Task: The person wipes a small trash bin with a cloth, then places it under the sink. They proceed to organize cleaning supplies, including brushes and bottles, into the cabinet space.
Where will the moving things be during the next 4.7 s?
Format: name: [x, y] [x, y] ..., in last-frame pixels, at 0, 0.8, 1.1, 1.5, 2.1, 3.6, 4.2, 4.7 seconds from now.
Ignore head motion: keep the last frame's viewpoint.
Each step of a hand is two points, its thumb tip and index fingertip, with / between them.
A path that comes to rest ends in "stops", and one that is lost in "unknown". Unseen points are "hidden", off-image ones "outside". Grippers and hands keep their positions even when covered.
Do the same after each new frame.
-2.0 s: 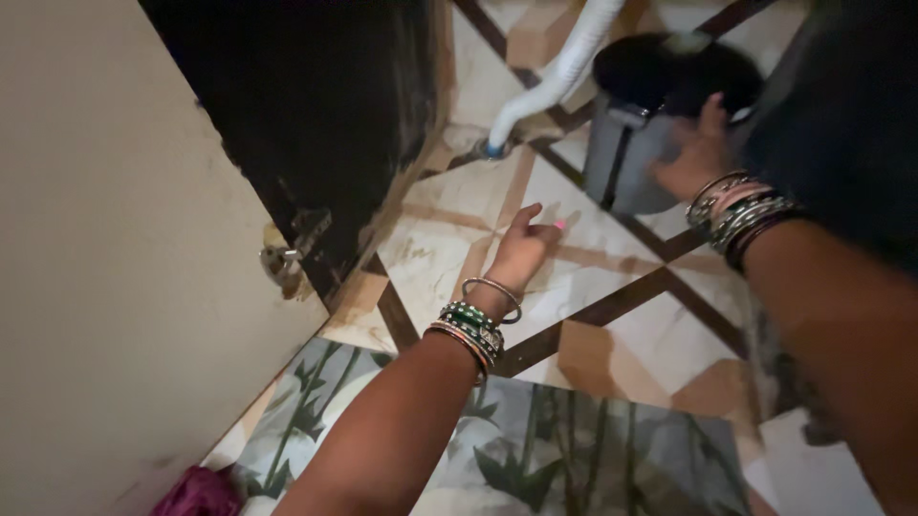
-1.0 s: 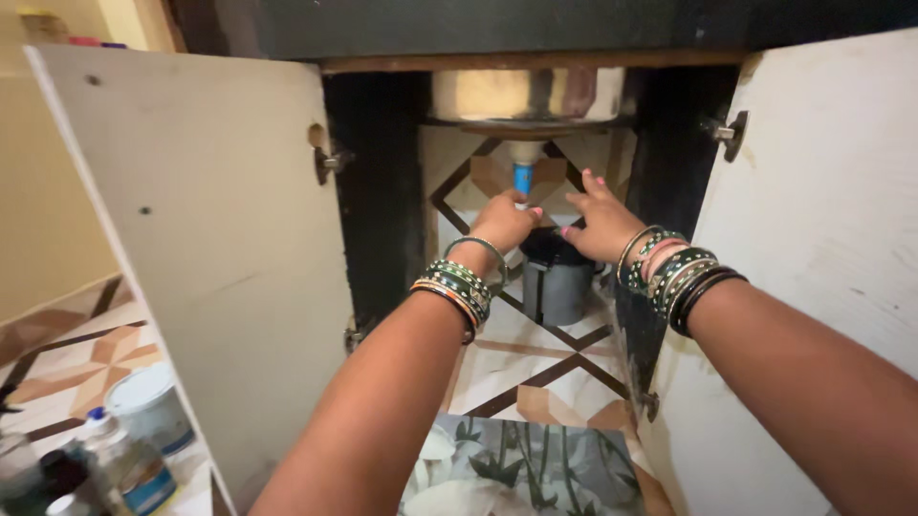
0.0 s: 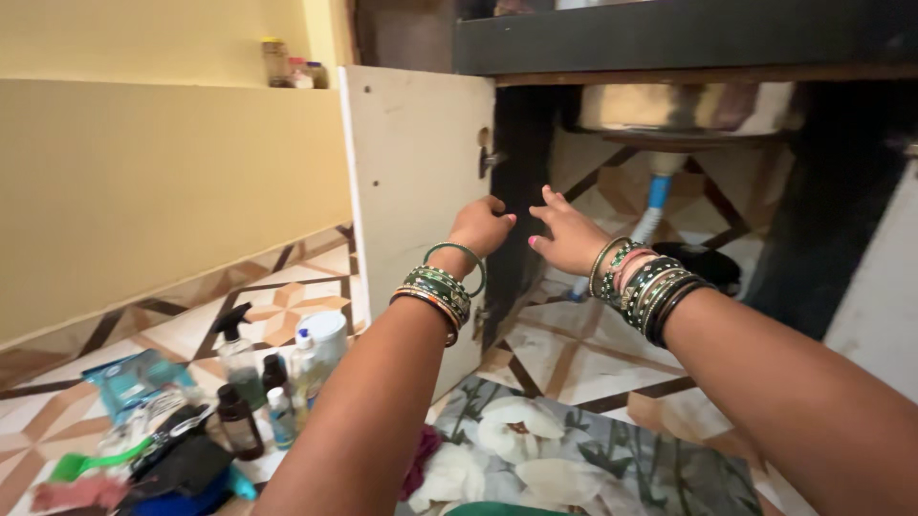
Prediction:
left hand: [513, 217]/[500, 206] [314, 262]/[307, 256] [270, 290]/[263, 287] [245, 320]/[239, 317] [262, 348]/[259, 346] [680, 312]/[669, 302] [678, 318]/[665, 310] [653, 321]/[653, 308]
right hand: [532, 243]/[532, 210] [342, 309]/[333, 275] [307, 331]/[300, 298] [292, 355]/[285, 328] [305, 359]/[301, 332] [747, 320]/[743, 300] [710, 328]/[721, 305] [694, 283]/[715, 281]

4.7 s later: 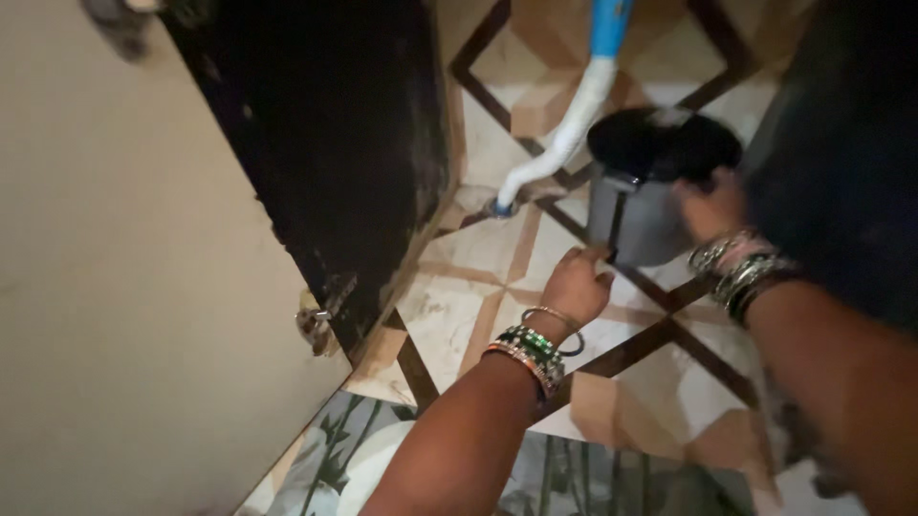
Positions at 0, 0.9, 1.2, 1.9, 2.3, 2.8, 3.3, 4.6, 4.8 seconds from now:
small grey pedal bin with black lid: [653, 183] [641, 191] [659, 201] [640, 196] [651, 229] [663, 214] [672, 183] [637, 227] [637, 227]
left hand: [608, 276]/[606, 249] [614, 202]/[582, 178] [615, 196]/[580, 168] [618, 186]/[553, 189] [596, 199]/[584, 203] [621, 210]/[580, 187] [602, 226]/[578, 202] [777, 156]/[694, 126] [864, 177]/[766, 116]
right hand: [675, 183]/[709, 170] [665, 189]/[650, 196] [726, 178]/[721, 190] [658, 191]/[665, 204] [719, 178]/[747, 196] [716, 190]/[728, 223] [699, 158]/[686, 185] [860, 126]/[813, 156] outside

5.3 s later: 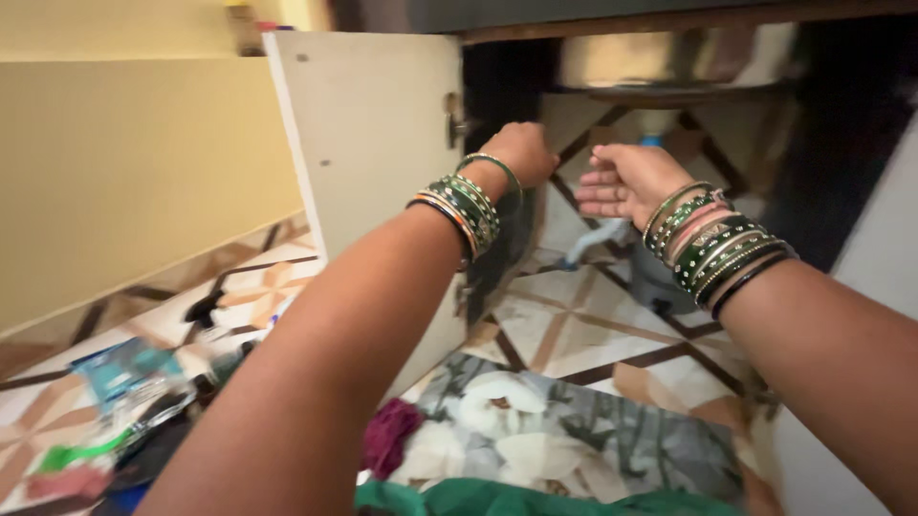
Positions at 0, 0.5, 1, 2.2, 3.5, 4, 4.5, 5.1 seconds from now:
long teal-handled brush with blue wrapped head: [132, 380] [132, 380] [132, 380] [132, 380] [108, 394] [118, 405] [73, 370] [109, 327]
folded black plastic bag: hidden hidden [165, 456] [165, 456] [97, 472] [65, 479] outside outside
black and clear printed plastic packet: [143, 423] [143, 423] [143, 423] [143, 423] [143, 423] [96, 404] [22, 470] [22, 470]
left hand: [556, 161]/[537, 150] [323, 209]/[315, 207] [204, 318]/[188, 321] [140, 488]/[142, 442] [153, 451]/[140, 435] [135, 418]/[135, 422] [118, 359]/[138, 365] [166, 300]/[181, 303]
right hand: [601, 149]/[595, 163] [310, 213]/[314, 224] [188, 316]/[194, 326] [203, 432]/[217, 436] [205, 467]/[228, 466] [155, 417]/[179, 438] [114, 381]/[149, 409] [163, 314]/[182, 340]

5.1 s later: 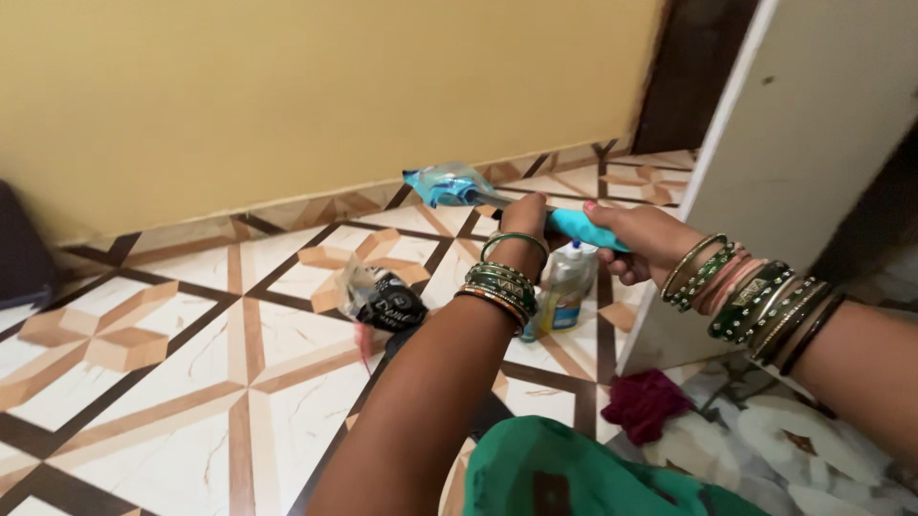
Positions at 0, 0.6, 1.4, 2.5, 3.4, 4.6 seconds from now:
long teal-handled brush with blue wrapped head: [509, 205] [733, 252] outside outside outside outside
left hand: [542, 194]/[547, 201] [769, 216]/[778, 227] outside outside outside outside
right hand: [587, 208]/[590, 239] outside/[880, 247] unknown

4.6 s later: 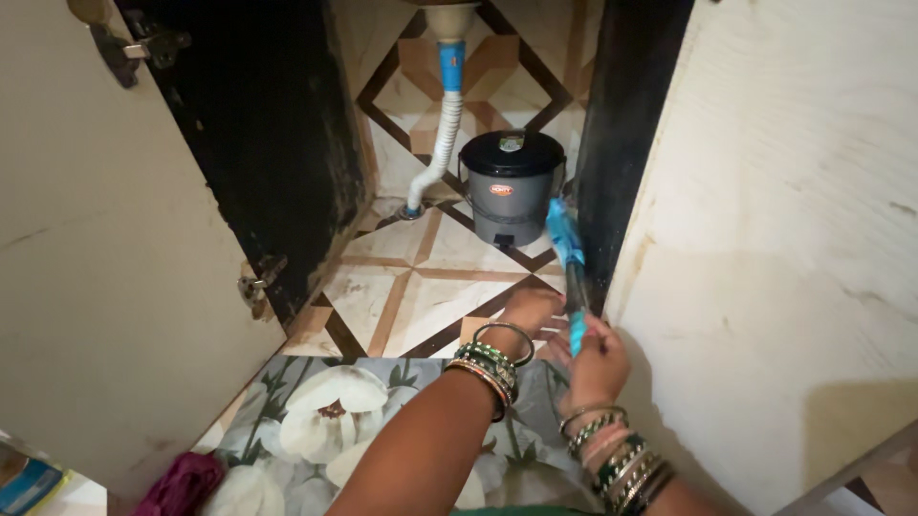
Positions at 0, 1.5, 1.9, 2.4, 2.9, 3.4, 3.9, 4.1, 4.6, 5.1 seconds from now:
long teal-handled brush with blue wrapped head: [572, 272] [563, 247] [569, 261] [569, 258] [558, 264] [558, 264] [558, 264] [558, 264] hidden hidden
left hand: [563, 297]/[569, 297] [513, 318]/[514, 321] [509, 320]/[508, 325] [515, 312]/[515, 316] [521, 276]/[520, 272] [485, 268]/[480, 264] [270, 308]/[277, 299] [142, 349]/[149, 348] outside outside
right hand: [588, 328]/[578, 315] [567, 299]/[567, 287] [569, 304]/[570, 304] [553, 333]/[561, 312] [571, 311]/[565, 291] [553, 295]/[545, 259] [318, 351]/[303, 310] [172, 421]/[156, 376] outside outside

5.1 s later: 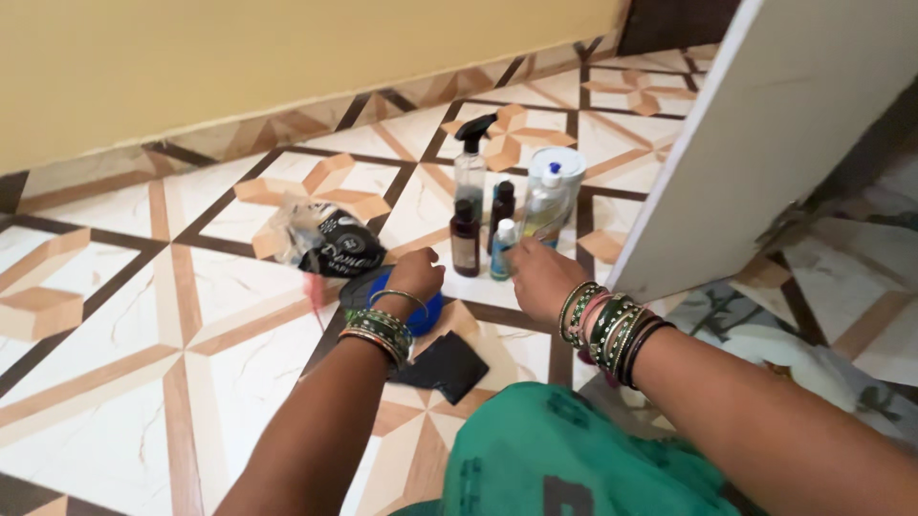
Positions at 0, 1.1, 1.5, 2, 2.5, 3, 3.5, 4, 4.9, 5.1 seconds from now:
round blue scrubber: [406, 301] [418, 287] [454, 277] [494, 286] [518, 294] [531, 307] [533, 303] [594, 294] outside outside
folded black plastic bag: [442, 365] [442, 365] [442, 365] [442, 365] [442, 365] [454, 363] [470, 297] [596, 253] outside outside
left hand: [445, 266]/[437, 257] [398, 286]/[386, 258] [424, 265]/[413, 237] [445, 331]/[439, 298] [482, 325]/[469, 292] [468, 358]/[471, 319] [457, 281]/[454, 268] [583, 249]/[559, 211] outside outside
right hand: [519, 282]/[512, 261] [453, 306]/[455, 278] [465, 287]/[493, 251] [503, 286]/[518, 285] [522, 282]/[543, 280] [536, 290]/[553, 286] [541, 287]/[548, 284] [628, 259]/[617, 258] outside outside

